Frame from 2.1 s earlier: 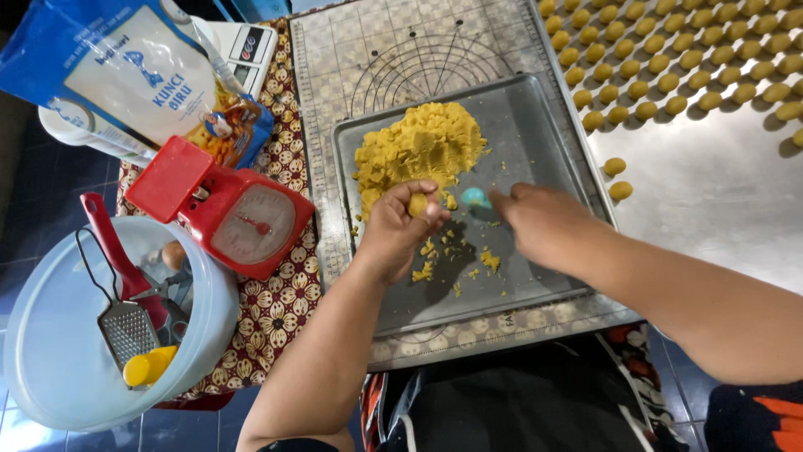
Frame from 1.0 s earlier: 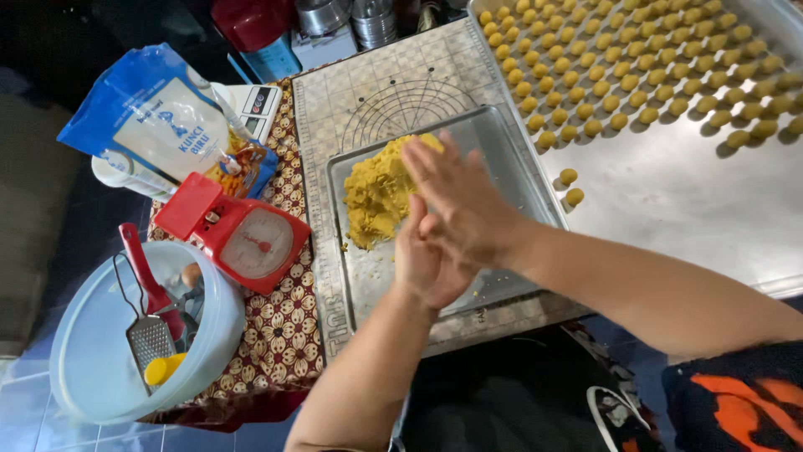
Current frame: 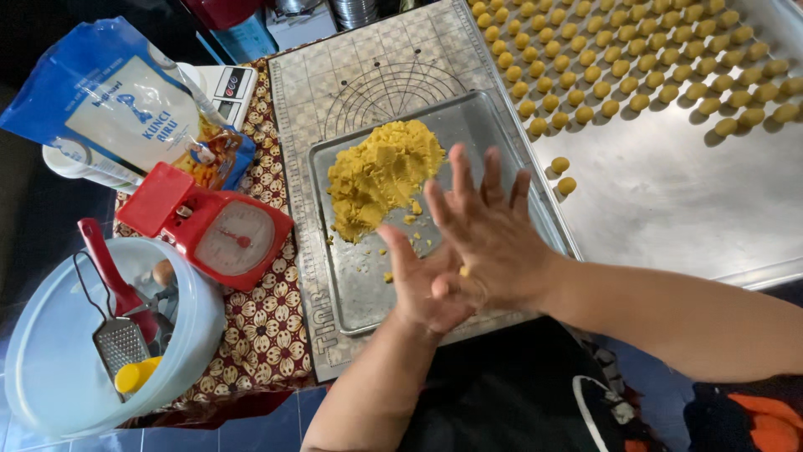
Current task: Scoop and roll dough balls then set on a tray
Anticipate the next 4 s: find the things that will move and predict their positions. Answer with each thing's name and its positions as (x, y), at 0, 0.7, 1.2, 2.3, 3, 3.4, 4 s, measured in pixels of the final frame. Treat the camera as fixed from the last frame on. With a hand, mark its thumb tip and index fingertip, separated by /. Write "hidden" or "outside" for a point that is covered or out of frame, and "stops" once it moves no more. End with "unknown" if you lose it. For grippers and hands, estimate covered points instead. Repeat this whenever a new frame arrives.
teal measuring spoon: (508, 223) (508, 223) (508, 223) (508, 223) (508, 223) (508, 223) (454, 185)
yellow dough ball: (465, 270) hidden hidden (558, 149) (586, 156) (585, 161) (580, 161)
left hand: (389, 219)/(467, 176) (379, 273)/(439, 223) (395, 223)/(471, 189) (436, 171)/(492, 168) (536, 200)/(546, 187) (531, 197)/(542, 184) (375, 168)/(380, 150)
right hand: (435, 306)/(426, 200) (450, 290)/(443, 184) (430, 303)/(415, 206) (558, 177)/(542, 147) (586, 166)/(582, 160) (593, 167)/(580, 156) (490, 240)/(491, 226)

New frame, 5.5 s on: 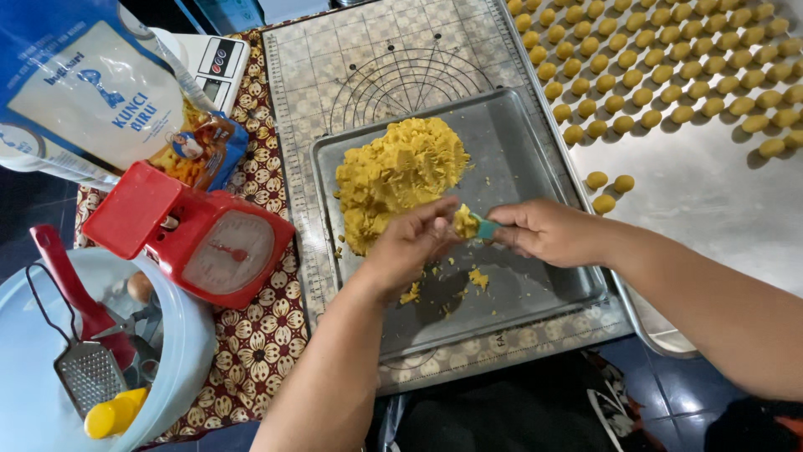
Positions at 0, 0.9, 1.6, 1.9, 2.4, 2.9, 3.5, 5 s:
teal measuring spoon: (486, 229) (484, 245) (493, 247) (493, 246) (492, 252) (489, 224) (501, 223) (538, 238)
yellow dough ball: (465, 222) (462, 234) (475, 245) (471, 242) (471, 245) hidden hidden hidden
left hand: (449, 227)/(453, 203) (478, 240)/(477, 231) (478, 248)/(476, 236) (445, 237)/(463, 229) (481, 257)/(480, 237) (452, 233)/(469, 214) (432, 214)/(442, 216) (435, 311)/(438, 220)
right hand: (492, 237)/(512, 257) (495, 253)/(470, 252) (496, 257)/(501, 278) (498, 255)/(501, 273) (491, 263)/(494, 279) (498, 239)/(486, 231) (506, 249)/(509, 232) (464, 297)/(431, 182)

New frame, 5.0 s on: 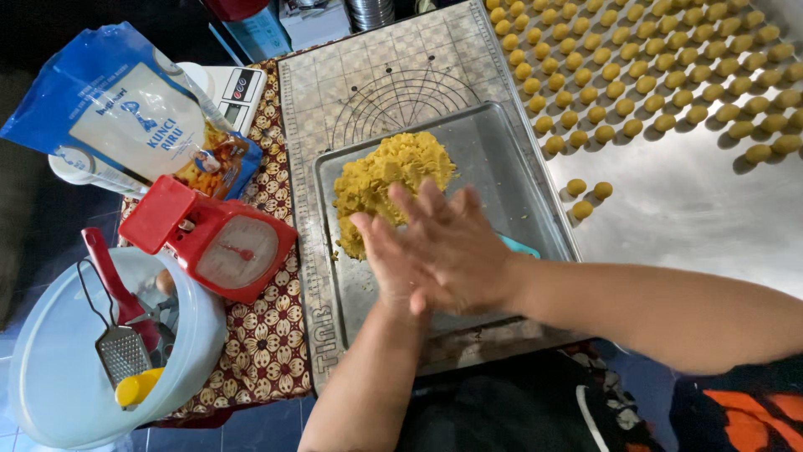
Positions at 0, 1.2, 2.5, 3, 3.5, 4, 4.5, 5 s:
yellow dough ball: hidden hidden hidden hidden hidden hidden (470, 266) (576, 233)
left hand: (394, 305)/(397, 226) (386, 226)/(463, 183) (384, 223)/(478, 190) (411, 340)/(385, 248) (356, 307)/(364, 218) (385, 231)/(464, 192) (394, 233)/(469, 203) (498, 211)/(555, 223)
right hand: (412, 292)/(390, 194) (413, 275)/(417, 174) (419, 284)/(413, 188) (419, 290)/(408, 201) (432, 311)/(419, 213) (428, 316)/(418, 219) (476, 292)/(460, 249) (568, 248)/(557, 218)

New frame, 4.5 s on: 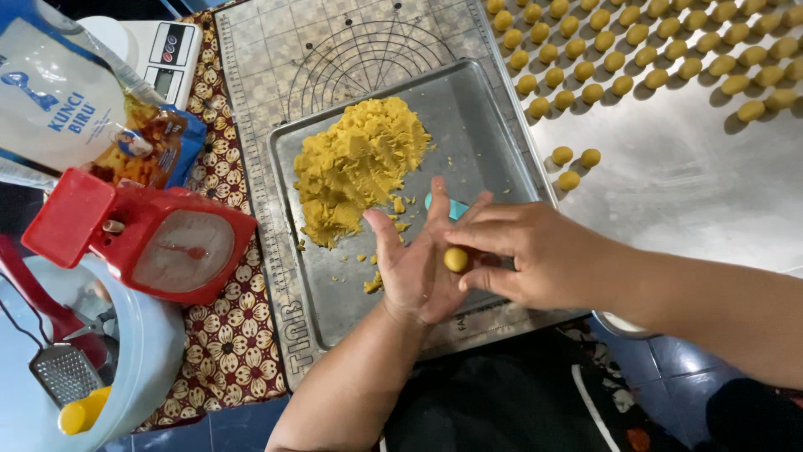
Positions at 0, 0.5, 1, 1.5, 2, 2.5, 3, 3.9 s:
teal measuring spoon: (458, 210) (458, 210) (458, 210) (458, 210) (438, 196) (410, 122) (421, 169) (437, 226)
yellow dough ball: (455, 259) (578, 217) (607, 187) (600, 187) stops
left hand: (367, 222)/(451, 181) (486, 193)/(548, 201) (558, 195)/(562, 194) (465, 210)/(470, 198) (358, 202)/(361, 180) (372, 208)/(370, 187) (378, 206)/(378, 186) (433, 243)/(430, 209)
right hand: (464, 290)/(444, 242) (569, 238)/(555, 203) (606, 193)/(608, 185) (576, 190)/(578, 175) (455, 227)/(457, 221) (436, 155)/(440, 148) (449, 194)/(439, 177) (452, 232)/(435, 242)

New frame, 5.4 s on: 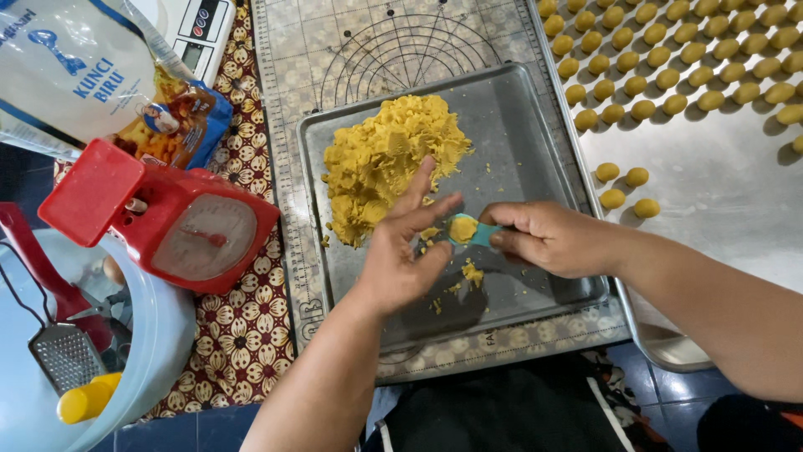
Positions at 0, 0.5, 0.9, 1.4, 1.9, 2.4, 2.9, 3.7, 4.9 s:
teal measuring spoon: (483, 234) (474, 250) (489, 192) (489, 228) (486, 227) stops
yellow dough ball: (463, 229) (451, 241) (420, 206) hidden hidden hidden hidden hidden (494, 295)
left hand: (443, 251)/(461, 203) (459, 248)/(467, 219) (434, 214)/(436, 198) (412, 201)/(427, 236) (394, 370)/(389, 221) (414, 323)/(416, 202) (402, 230)/(492, 193) (402, 264)/(449, 240) (403, 226)/(507, 189)
right hand: (491, 238)/(485, 260) (489, 256)/(465, 255) (516, 218)/(498, 209) (489, 229)/(489, 206) (420, 315)/(402, 208) (467, 380)/(454, 266) (439, 414)/(398, 310) (446, 417)/(401, 313) (459, 330)/(458, 221)

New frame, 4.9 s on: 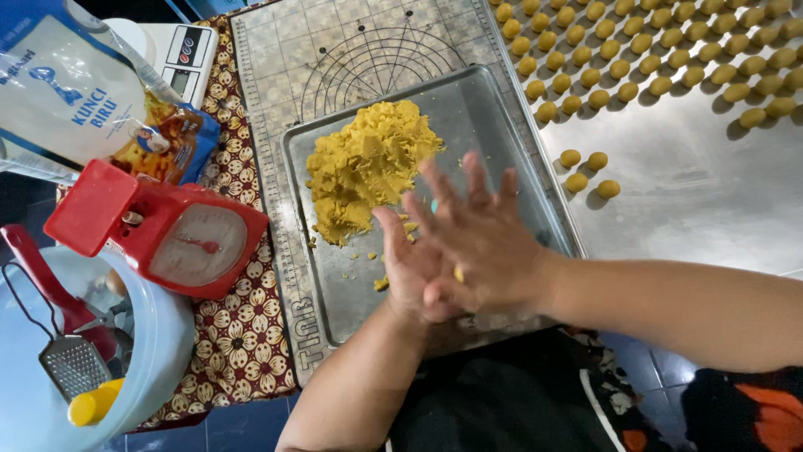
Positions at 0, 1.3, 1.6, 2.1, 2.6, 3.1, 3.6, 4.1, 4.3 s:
teal measuring spoon: (437, 207) (437, 207) (437, 207) (454, 212) (419, 121) (425, 170) (475, 213) (481, 218) (478, 223)
yellow dough ball: (459, 272) (598, 211) (593, 209) (593, 209) hidden hidden hidden hidden hidden
left hand: (375, 217)/(467, 177) (559, 194)/(567, 194) (503, 192)/(512, 191) (406, 186)/(410, 171) (379, 188)/(374, 177) (377, 187)/(378, 172) (460, 224)/(455, 200) (467, 220)/(466, 197) (454, 209)/(456, 209)
right hand: (426, 304)/(416, 205) (600, 227)/(596, 206) (597, 220)/(604, 196) (475, 244)/(477, 229) (449, 149)/(446, 136) (453, 180)/(454, 172) (474, 227)/(489, 252) (483, 231)/(499, 253) (480, 235)/(492, 258)

